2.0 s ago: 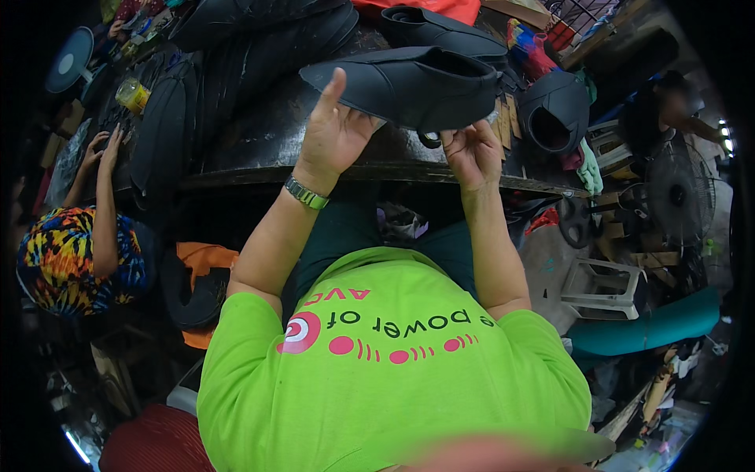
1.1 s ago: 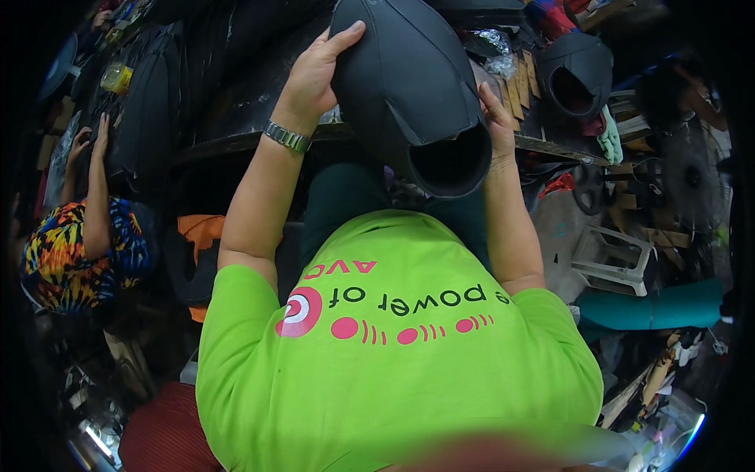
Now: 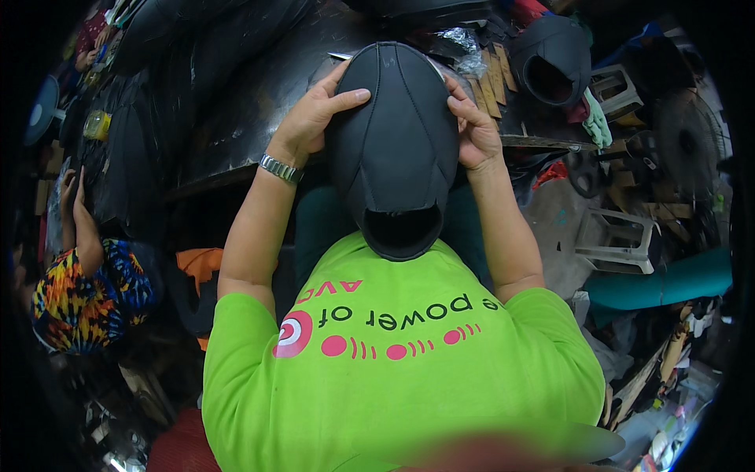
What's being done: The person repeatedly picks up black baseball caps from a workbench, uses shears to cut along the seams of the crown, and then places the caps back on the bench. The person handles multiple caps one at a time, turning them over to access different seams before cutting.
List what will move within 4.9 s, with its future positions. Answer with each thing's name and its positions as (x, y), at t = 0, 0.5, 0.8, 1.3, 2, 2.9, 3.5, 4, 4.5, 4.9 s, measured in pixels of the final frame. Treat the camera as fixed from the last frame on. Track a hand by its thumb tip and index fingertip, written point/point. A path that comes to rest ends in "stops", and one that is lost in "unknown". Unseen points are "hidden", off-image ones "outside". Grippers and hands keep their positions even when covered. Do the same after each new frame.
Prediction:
black stitched cap-like shoe upper: (393, 144) (395, 134) (404, 132) (547, 76) (548, 61) (553, 57) (564, 50) stops
yellow and black shears: (404, 80) (404, 80) (404, 80) (404, 80) (404, 80) (404, 80) (404, 80) (390, 71) (382, 70) (390, 71)
nested black cap-like shoe uppers: (551, 61) (551, 61) (551, 61) (551, 61) (551, 61) (560, 67) (569, 61) hidden hidden hidden
left hand: (368, 91)/(369, 64) (363, 93)/(378, 87) (383, 100)/(384, 62) (344, 86)/(350, 71) (302, 85)/(305, 73) (306, 88)/(310, 75) (307, 87)/(311, 76) (314, 85)/(319, 76) (114, 141)/(111, 133) (145, 35)/(132, 31)
right hand: (453, 97)/(439, 76) (469, 86)/(442, 70) (464, 93)/(445, 79) (599, 50)/(590, 39) (586, 48)/(591, 52) (542, 100)/(548, 81) (580, 95)/(577, 72) (433, 100)/(433, 82) (419, 93)/(422, 78) (420, 93)/(429, 83)

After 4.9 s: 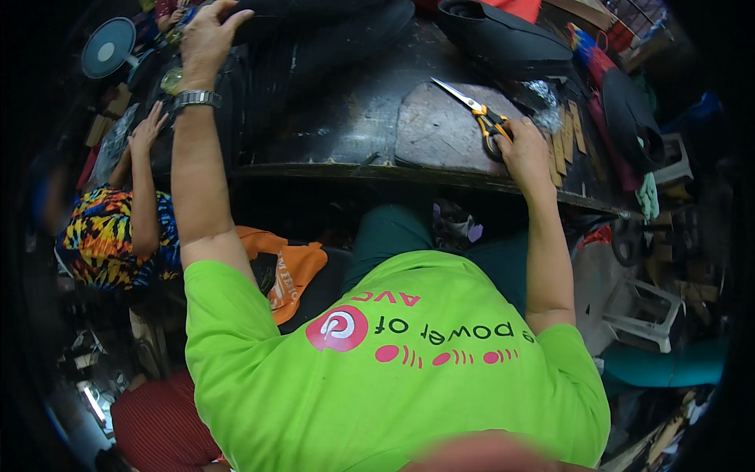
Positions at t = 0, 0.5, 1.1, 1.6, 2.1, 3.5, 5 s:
black stitched cap-like shoe upper: (295, 9) (407, 69) (422, 143) (396, 146) (333, 179) (353, 173) (376, 164)
yellow and black shears: (481, 114) (550, 119) (489, 159) (476, 168) (446, 210) (436, 189) (485, 159)
left hand: (247, 13)/(232, 4) (349, 135)/(349, 113) (412, 143)/(374, 157) (372, 155)/(364, 150) (292, 189)/(296, 176) (310, 187)/(315, 176) (367, 197)/(380, 182)
right hand: (498, 137)/(507, 129) (546, 132)/(545, 125) (502, 185)/(511, 179) (485, 196)/(494, 194) (462, 231)/(449, 232) (434, 213)/(436, 211) (509, 192)/(514, 169)

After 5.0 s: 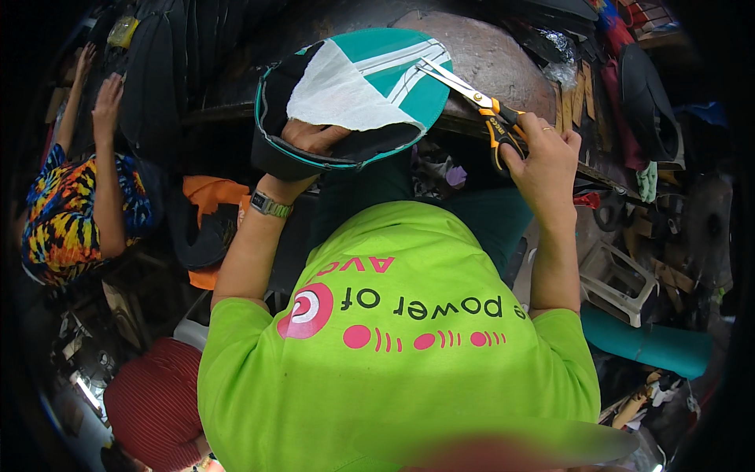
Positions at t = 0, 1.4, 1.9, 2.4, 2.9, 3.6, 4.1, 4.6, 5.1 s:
black stitched cap-like shoe upper: (352, 100) (428, 131) (429, 116) (436, 116) (672, 174) (524, 119) hidden hidden hidden
yellow and black shears: (486, 106) (524, 72) stops
left hand: (339, 139)/(356, 122) (383, 20)/(398, 36) (391, 129)/(357, 65) (423, 129)/(375, 48) (469, 115)/(487, 56) (473, 107)/(468, 54) (361, 46)/(362, 30) (369, 53)/(372, 38) (352, 54)/(356, 46)
right hand: (508, 146)/(520, 123) (475, 118)/(455, 105) (492, 117)/(470, 100) (494, 128)/(474, 104) (651, 207)/(670, 186) (526, 181)/(526, 156) unknown

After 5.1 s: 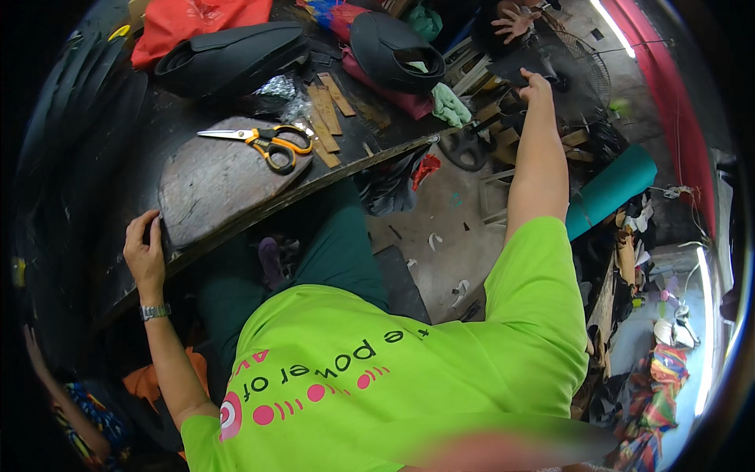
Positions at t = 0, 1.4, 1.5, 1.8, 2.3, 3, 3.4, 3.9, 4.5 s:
black stitched cap-like shoe upper: hidden (42, 152) (42, 152) (42, 152) (44, 147) (149, 198) (174, 214) (177, 197) (170, 219)
yellow and black shears: (262, 140) (262, 138) (263, 138) (241, 151) (227, 152) (284, 114) (241, 153) (231, 147) (237, 137)
left hand: (154, 221)/(153, 212) (159, 224)/(157, 216) (154, 227)/(152, 218) (80, 246)/(76, 238) unknown
right hand: (520, 65)/(520, 69) (294, 149)/(295, 133) (294, 149)/(296, 133) (272, 157)/(277, 147) (253, 165)/(260, 149) (288, 127)/(289, 128) (267, 163)/(275, 149) (242, 173)/(251, 166) (217, 178)/(214, 190)

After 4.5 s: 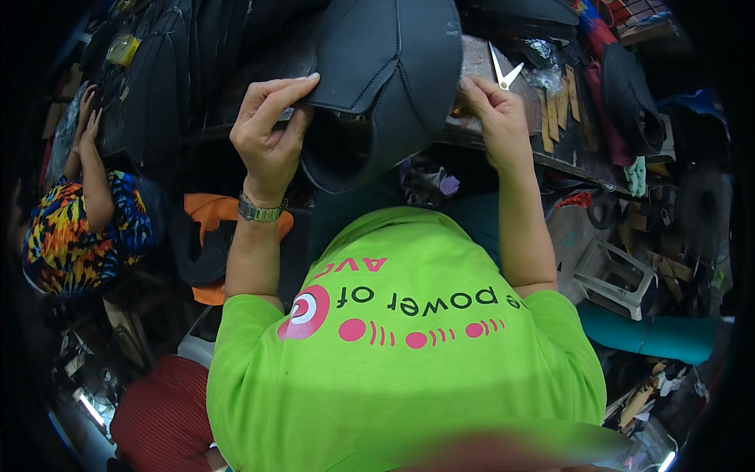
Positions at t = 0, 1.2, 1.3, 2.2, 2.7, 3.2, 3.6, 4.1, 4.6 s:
black stitched cap-like shoe upper: (381, 83) (408, 108) (403, 110) (354, 90) (359, 93) (350, 94) (338, 97) (359, 118) (326, 150)
yellow and black shears: (501, 86) (501, 86) (501, 86) (491, 86) (488, 83) (491, 90) (498, 98) (510, 92) (433, 131)
left hand: (308, 100)/(315, 77) (363, 113)/(363, 86) (368, 116)/(372, 91) (307, 47)/(312, 38) (308, 50)/(312, 40) (291, 56)/(298, 45) (276, 60)/(283, 48) (331, 88)/(340, 70) (306, 136)/(321, 115)
right hand: (467, 86)/(449, 91) (445, 83)/(448, 25) (443, 82)/(445, 21) (490, 104)/(492, 91) (458, 98)/(483, 92) (483, 117)/(490, 95) (509, 132)/(525, 121) (523, 135)/(522, 117) (453, 178)/(460, 139)

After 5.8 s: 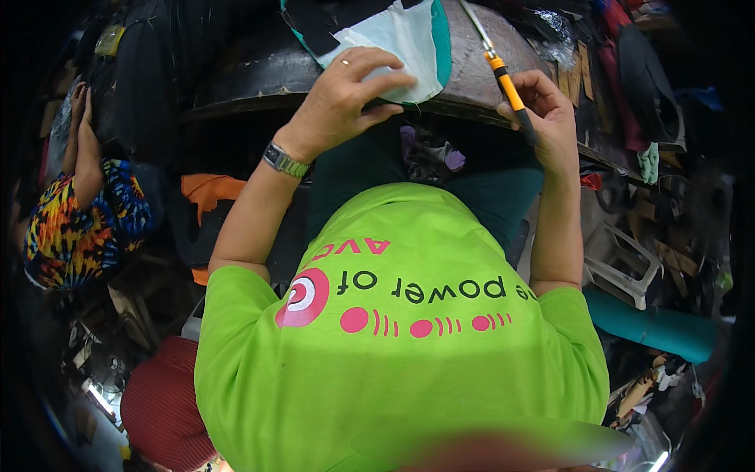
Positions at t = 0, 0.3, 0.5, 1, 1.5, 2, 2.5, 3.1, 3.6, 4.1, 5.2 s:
yellow and black shears: (497, 66) (500, 61) (517, 72) (511, 89) (496, 103) (522, 73) (519, 87) (495, 77) (496, 86) (534, 63) (512, 57)
left hand: (391, 109)/(414, 82) (413, 111)/(425, 100) (406, 97)/(408, 84) (414, 110)/(428, 103) (391, 83)/(399, 76) (390, 91)/(392, 71) (386, 83)/(385, 71) (370, 91)/(374, 72) (338, 34)/(337, 32) (333, 86)/(347, 40) (283, 6)/outside
right hand: (500, 105)/(508, 84) (518, 101)/(521, 76) (539, 111)/(544, 84) (548, 125)/(551, 94) (534, 129)/(533, 98) (547, 110)/(549, 89) (555, 120)/(559, 93) (530, 109)/(532, 78) (539, 113)/(537, 83) (546, 89)/(557, 75) (461, 64)/(462, 37)

